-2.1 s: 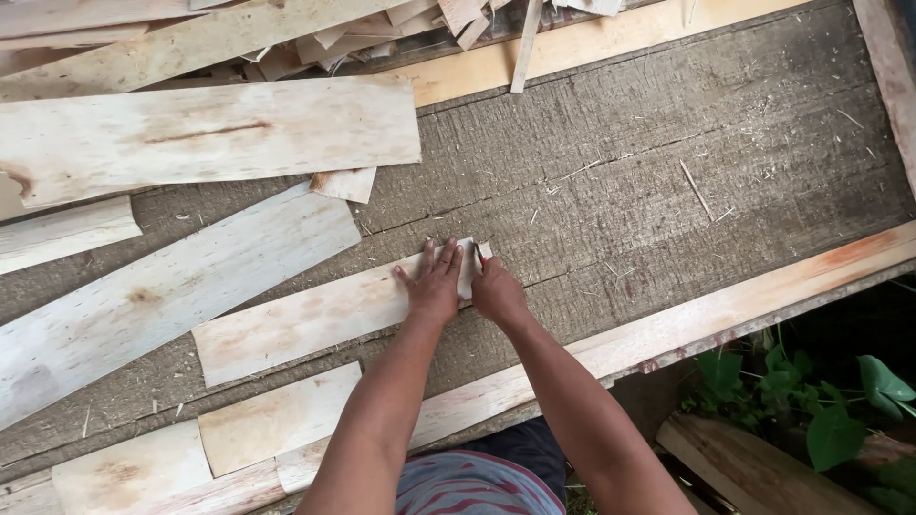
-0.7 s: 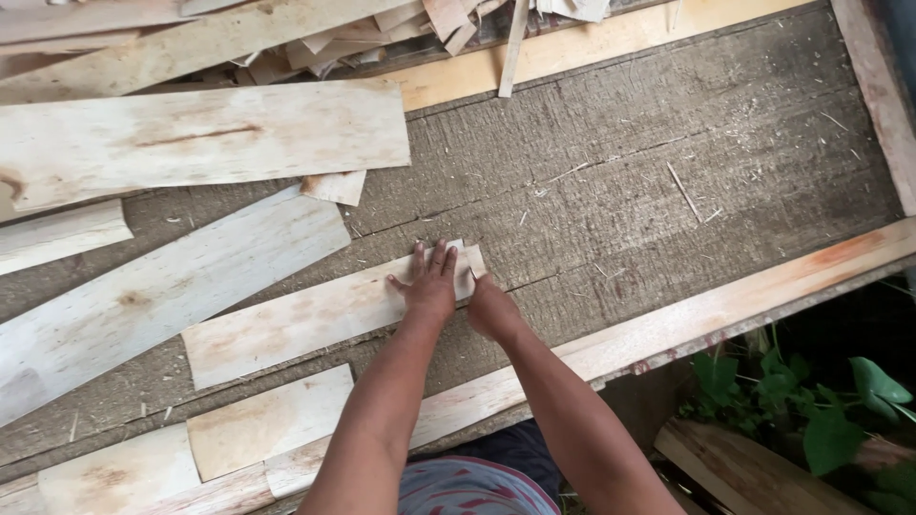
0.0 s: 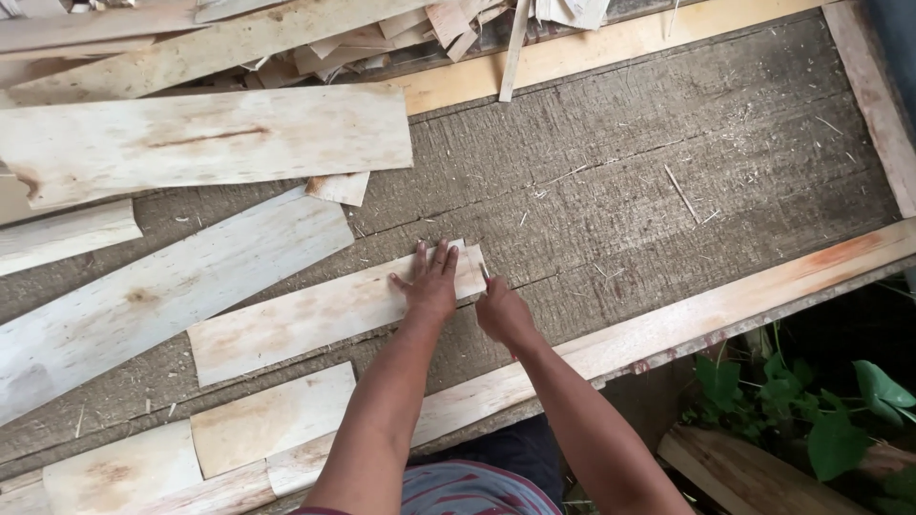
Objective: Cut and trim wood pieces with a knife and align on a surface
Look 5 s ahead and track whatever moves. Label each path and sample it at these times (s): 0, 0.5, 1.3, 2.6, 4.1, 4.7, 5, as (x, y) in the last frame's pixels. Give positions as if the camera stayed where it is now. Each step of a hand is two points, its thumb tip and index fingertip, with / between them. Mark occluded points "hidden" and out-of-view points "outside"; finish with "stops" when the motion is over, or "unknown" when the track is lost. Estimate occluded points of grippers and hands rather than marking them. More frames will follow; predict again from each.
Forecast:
red utility knife: (488, 280) (472, 263) (471, 264) (480, 285) (472, 262) (478, 284) (482, 296)
right hand: (480, 299)/(488, 302) (467, 276)/(476, 279) (465, 276)/(473, 279) (480, 300)/(483, 299) (463, 275)/(471, 278) (475, 299)/(480, 298) (482, 312)/(485, 313)

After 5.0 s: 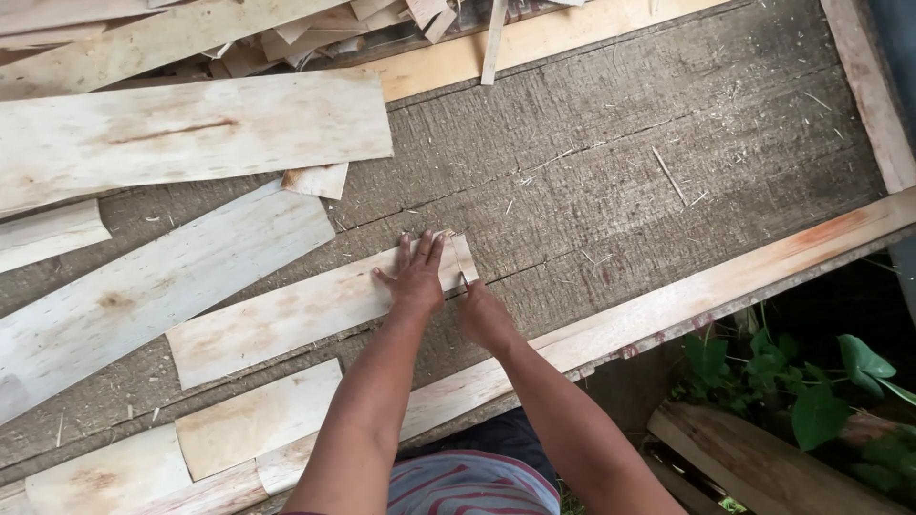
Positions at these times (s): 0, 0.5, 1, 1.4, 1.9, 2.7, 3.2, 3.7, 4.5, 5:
pale wood veneer strip: (311, 310) (311, 310) (311, 310) (311, 310) (311, 310) (311, 310) (311, 310) (311, 310) (302, 334) (301, 340)
red utility knife: (468, 288) (475, 306) (458, 250) (454, 247) (453, 246) (458, 262) (468, 291) (478, 315) (471, 274) (475, 284)
left hand: (428, 295)/(439, 241) (427, 297)/(439, 239) (435, 296)/(436, 235) (425, 293)/(438, 235) (421, 292)/(438, 235) (419, 290)/(437, 236) (421, 292)/(436, 237) (421, 295)/(436, 238) (434, 273)/(436, 255) (431, 289)/(435, 279)
right hand: (468, 304)/(471, 304) (474, 325)/(478, 323) (453, 262)/(462, 265) (447, 259)/(459, 262) (442, 260)/(455, 263) (454, 277)/(460, 276) (464, 306)/(469, 306) (471, 324)/(479, 325) (449, 278)/(457, 273) (447, 289)/(460, 286)

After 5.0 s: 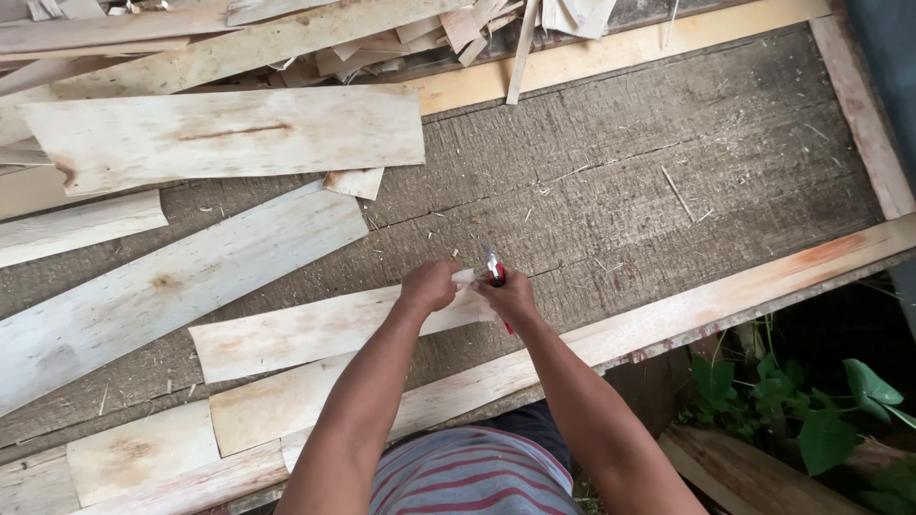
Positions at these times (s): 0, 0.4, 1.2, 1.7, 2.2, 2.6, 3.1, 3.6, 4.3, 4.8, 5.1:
pale wood veneer strip: (338, 325) (337, 329) (336, 302) (303, 385) (291, 327) (290, 318) (290, 318) (304, 331) (322, 325) (309, 318) (309, 318)
red utility knife: (498, 283) (505, 290) (501, 297) (495, 306) (461, 272) (458, 268) (461, 286) (485, 301) (480, 289) (488, 290) (480, 276)
left hand: (458, 285)/(461, 277) (462, 286)/(459, 281) (458, 296)/(458, 290) (441, 269)/(432, 249) (427, 257)/(434, 226) (427, 255)/(441, 232) (427, 253)/(440, 231) (421, 263)/(436, 237) (427, 271)/(438, 232) (419, 273)/(429, 238) (412, 268)/(422, 234)
right hand: (473, 287)/(484, 285) (476, 295)/(485, 289) (490, 273)/(495, 279) (481, 295)/(487, 300) (454, 281)/(464, 283) (453, 280)/(461, 283) (462, 301)/(467, 299) (474, 306)/(481, 305) (462, 273)/(475, 267) (472, 277)/(486, 268) (460, 263)/(471, 253)

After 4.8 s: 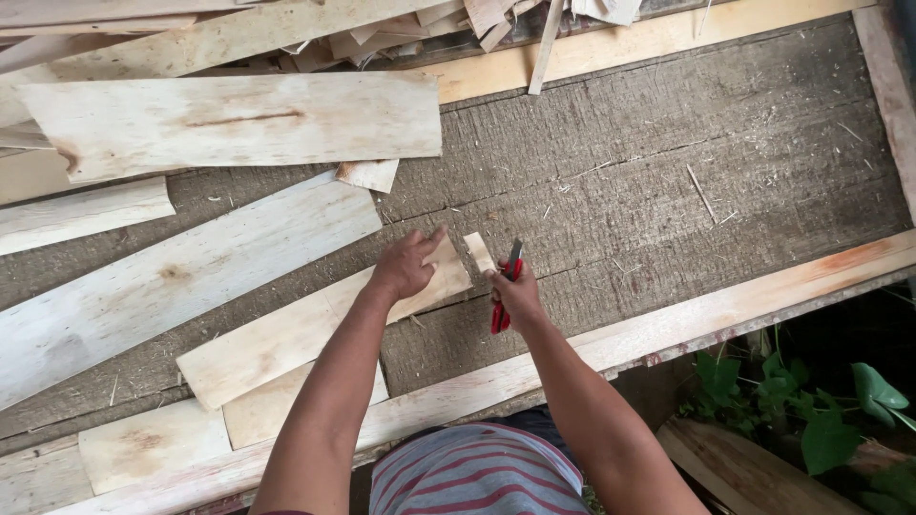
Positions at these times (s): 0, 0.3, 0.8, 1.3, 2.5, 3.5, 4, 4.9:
pale wood veneer strip: (326, 322) (326, 322) (326, 322) (322, 309) (395, 286) (395, 287) (480, 273) (487, 267)
red utility knife: (505, 288) (498, 274) (458, 109) (483, 279) (530, 272) (535, 284) (548, 291) (481, 308)
small narrow veneer offcut: (481, 256) (471, 239) (419, 24) hidden hidden hidden hidden hidden
left hand: (436, 270)/(446, 233) (428, 264)/(439, 229) (396, 264)/(391, 234) (352, 295)/(348, 262) (301, 317)/(262, 311) (287, 321)/(254, 318) (371, 300)/(348, 281) (434, 312)/(423, 270)
right hand: (489, 274)/(503, 265) (477, 260)/(489, 250) (437, 91)/(453, 70) (463, 275)/(472, 262) (513, 275)/(527, 267) (516, 281)/(538, 260) (528, 281)/(551, 272) (468, 304)/(474, 303)

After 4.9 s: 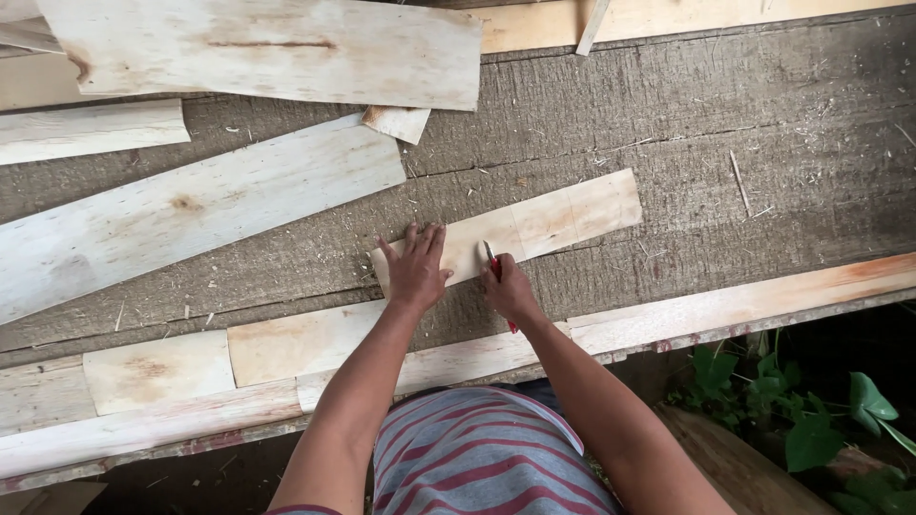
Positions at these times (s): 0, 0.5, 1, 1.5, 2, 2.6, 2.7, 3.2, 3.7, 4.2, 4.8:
red utility knife: (497, 275) (486, 251) (475, 240) (472, 233) (488, 280) (480, 244) (474, 237) (472, 233) (470, 233) (478, 260) (490, 286)
left hand: (449, 273)/(443, 229) (456, 285)/(453, 228) stops
right hand: (485, 269)/(490, 268) (473, 256)/(483, 261) (469, 248)/(477, 250) (476, 251)/(478, 249) (490, 297)/(491, 295) (479, 252)/(485, 253) (476, 246)/(481, 246) (470, 245)/(477, 244) (471, 246)/(475, 244) (479, 275)/(485, 273) (494, 304)/(497, 302)

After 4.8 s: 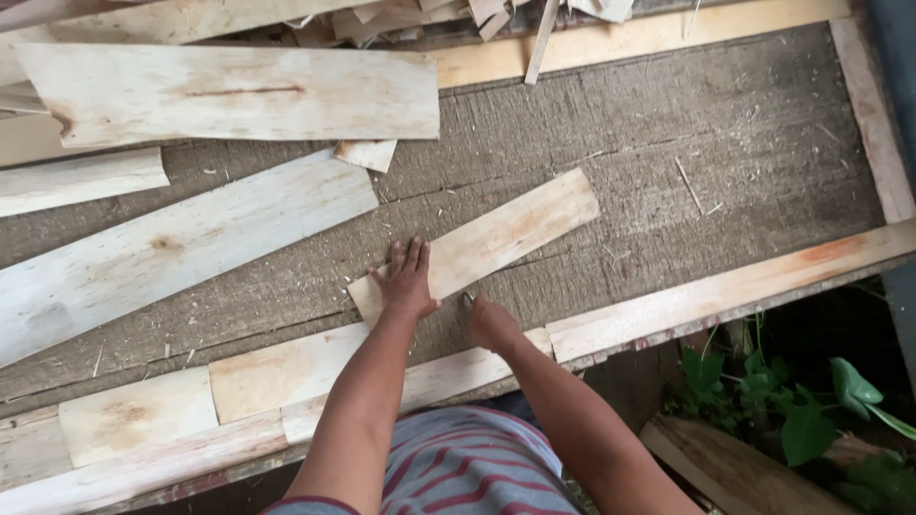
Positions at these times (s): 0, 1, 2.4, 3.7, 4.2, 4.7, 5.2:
pale wood veneer strip: (477, 246) (471, 251) (472, 254) (475, 256) (475, 254) (486, 267) (515, 297)
red utility knife: (472, 302) (489, 313) (511, 284) (525, 296) (528, 290) (540, 297) (570, 328)
left hand: (438, 305)/(425, 245) (441, 304)/(439, 269) (456, 317)/(448, 268) (365, 285)/(351, 271) (367, 279)/(343, 267) (361, 289)/(353, 279) (384, 307)/(386, 299)
right hand: (477, 318)/(480, 317) (497, 283)/(496, 286) (504, 285)/(511, 256) (511, 272)/(523, 265) (513, 265)/(519, 262) (528, 282)/(535, 277) (556, 314)/(561, 309)

